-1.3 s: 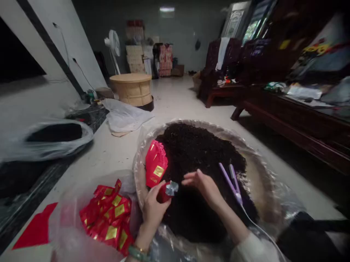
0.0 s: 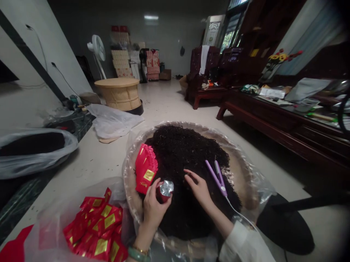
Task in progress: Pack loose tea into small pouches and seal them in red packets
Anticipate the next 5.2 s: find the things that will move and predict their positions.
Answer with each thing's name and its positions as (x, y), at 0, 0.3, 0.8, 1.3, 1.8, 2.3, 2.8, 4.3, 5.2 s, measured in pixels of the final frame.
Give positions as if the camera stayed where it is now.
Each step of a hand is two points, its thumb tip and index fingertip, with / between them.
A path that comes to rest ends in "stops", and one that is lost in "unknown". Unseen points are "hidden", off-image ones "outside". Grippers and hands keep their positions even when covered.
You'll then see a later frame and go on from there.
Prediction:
red foil tea packet with gold label: (164, 191) (168, 192) (170, 191) (170, 190) (169, 192) (167, 192) (169, 196) (175, 208) (180, 219)
handful of loose dark tea leaves: hidden (192, 184) (192, 178) (181, 178) hidden hidden hidden hidden hidden
left hand: (166, 193)/(159, 178) (169, 194)/(160, 175) (170, 195)/(161, 174) (170, 196)/(159, 173) (169, 197)/(156, 174) (168, 196)/(155, 174) (174, 208)/(170, 187) (182, 218)/(184, 205) (179, 194)/(180, 199)
right hand: (184, 175)/(182, 171) (199, 169)/(188, 172) (201, 165)/(191, 164) (193, 162)/(180, 165) (191, 166)/(171, 171) (180, 180)/(174, 180) (180, 191)/(176, 195) (189, 235)/(188, 198) (182, 195)/(187, 198)

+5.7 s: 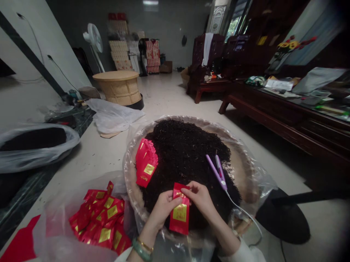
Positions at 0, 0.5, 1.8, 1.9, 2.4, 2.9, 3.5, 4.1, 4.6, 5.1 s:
purple heat sealer: (218, 172) (218, 172) (190, 188) (187, 190) (186, 191) (187, 192) (187, 193) (186, 191) (186, 192) (195, 177)
left hand: (186, 199)/(186, 196) (178, 190)/(185, 197) (186, 199)/(183, 196) (187, 200)/(184, 196) (190, 203)/(184, 198) (177, 186)/(179, 188) (178, 186)/(180, 189) (184, 195)/(181, 189) (188, 204)/(185, 197) (188, 203)/(183, 197)
right hand: (180, 189)/(185, 192) (180, 189)/(185, 193) (192, 197)/(185, 184) (188, 199)/(181, 189) (186, 199)/(180, 192) (186, 198)/(179, 194) (182, 196)/(180, 198) (182, 194)/(181, 197) (184, 198)/(182, 194) (193, 182)/(191, 176)

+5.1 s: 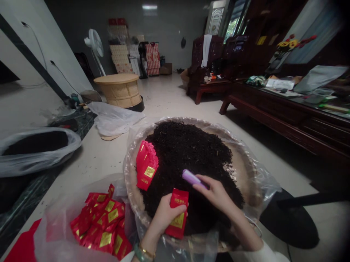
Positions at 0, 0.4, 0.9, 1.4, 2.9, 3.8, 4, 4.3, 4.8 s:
red foil tea packet with gold label: (178, 215) (179, 215) (178, 221) (140, 206) hidden hidden hidden hidden hidden
red foil tea packet with gold label: (148, 171) (148, 171) (148, 171) (148, 171) (173, 189) (179, 206) (183, 206) (186, 213) (182, 214)
purple heat sealer: (195, 180) (211, 183) stops
left hand: (189, 207)/(184, 200) (187, 200)/(184, 196) (179, 193)/(185, 199) (153, 184)/(157, 180) (171, 189)/(168, 185) (179, 197)/(182, 199) (179, 201)/(182, 203) (178, 206)/(184, 210) (176, 203)/(183, 203)
right hand: (194, 184)/(192, 178) (186, 190)/(186, 189) (182, 200)/(180, 209) (169, 204)/(164, 189) (182, 189)/(179, 185) (188, 198)/(183, 199) (185, 208)/(179, 209) (179, 223)/(180, 226) (177, 221)/(171, 223)

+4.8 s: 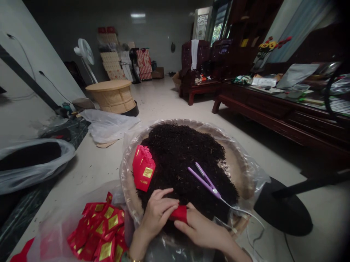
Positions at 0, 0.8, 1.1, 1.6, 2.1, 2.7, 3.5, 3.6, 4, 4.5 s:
red foil tea packet with gold label: (179, 214) (170, 198) (159, 196) (152, 193) (152, 192) (163, 190) (170, 188) (169, 189) (167, 189) (163, 189)
handful of loose dark tea leaves: hidden hidden hidden hidden hidden (192, 179) (173, 178) hidden hidden hidden
left hand: (174, 204)/(180, 203) (166, 203)/(169, 187) (160, 196)/(158, 183) (155, 193)/(151, 181) (155, 191)/(151, 180) (165, 191)/(163, 178) (171, 191)/(168, 177) (171, 191)/(166, 177) (169, 190)/(163, 176) (167, 188)/(158, 175)
right hand: (175, 221)/(170, 224) (190, 193)/(179, 193) (186, 205)/(190, 182) (159, 199)/(161, 178) (160, 202)/(161, 196) (193, 167)/(186, 168) (192, 165)/(173, 167) (190, 169)/(171, 168) (172, 189)/(166, 180) (209, 223)/(196, 190)

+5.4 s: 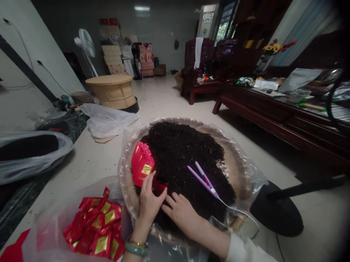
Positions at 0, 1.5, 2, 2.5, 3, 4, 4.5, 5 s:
red foil tea packet with gold label: (159, 188) (166, 189) (165, 188) (165, 188) (162, 189) (170, 201) (172, 198) (174, 196)
left hand: (162, 184)/(155, 172) (166, 187)/(161, 169) (170, 185)/(156, 170) (167, 186)/(154, 169) (167, 196)/(165, 182) (177, 206)/(169, 176) (126, 212)/(121, 209) (142, 236)/(137, 245)
right hand: (168, 213)/(165, 211) (170, 180)/(164, 183) (168, 182)/(161, 176) (175, 177)/(172, 173) (171, 190)/(168, 191) (176, 204)/(176, 207) (176, 198)/(172, 199) (177, 197)/(174, 198)

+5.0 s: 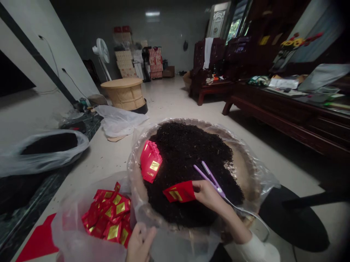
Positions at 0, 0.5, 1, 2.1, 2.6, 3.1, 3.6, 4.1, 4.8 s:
red foil tea packet with gold label: (180, 192) (173, 204) (174, 203) (179, 203) (180, 204) (179, 205) (181, 213) (182, 212) (182, 215)
left hand: (150, 226)/(145, 234) (176, 211)/(177, 198) (177, 206)/(173, 206) (186, 219)/(183, 199) (186, 212)/(184, 200) (187, 208)/(183, 196) (182, 191)/(182, 198) (196, 214)/(188, 202) (194, 209)/(189, 201)
right hand: (183, 193)/(180, 194) (179, 206)/(177, 209) (185, 198)/(181, 195) (181, 198)/(186, 203) (181, 199)/(181, 200) (182, 192)/(181, 180) (178, 192)/(180, 194) (175, 186)/(181, 191) (172, 186)/(182, 192)

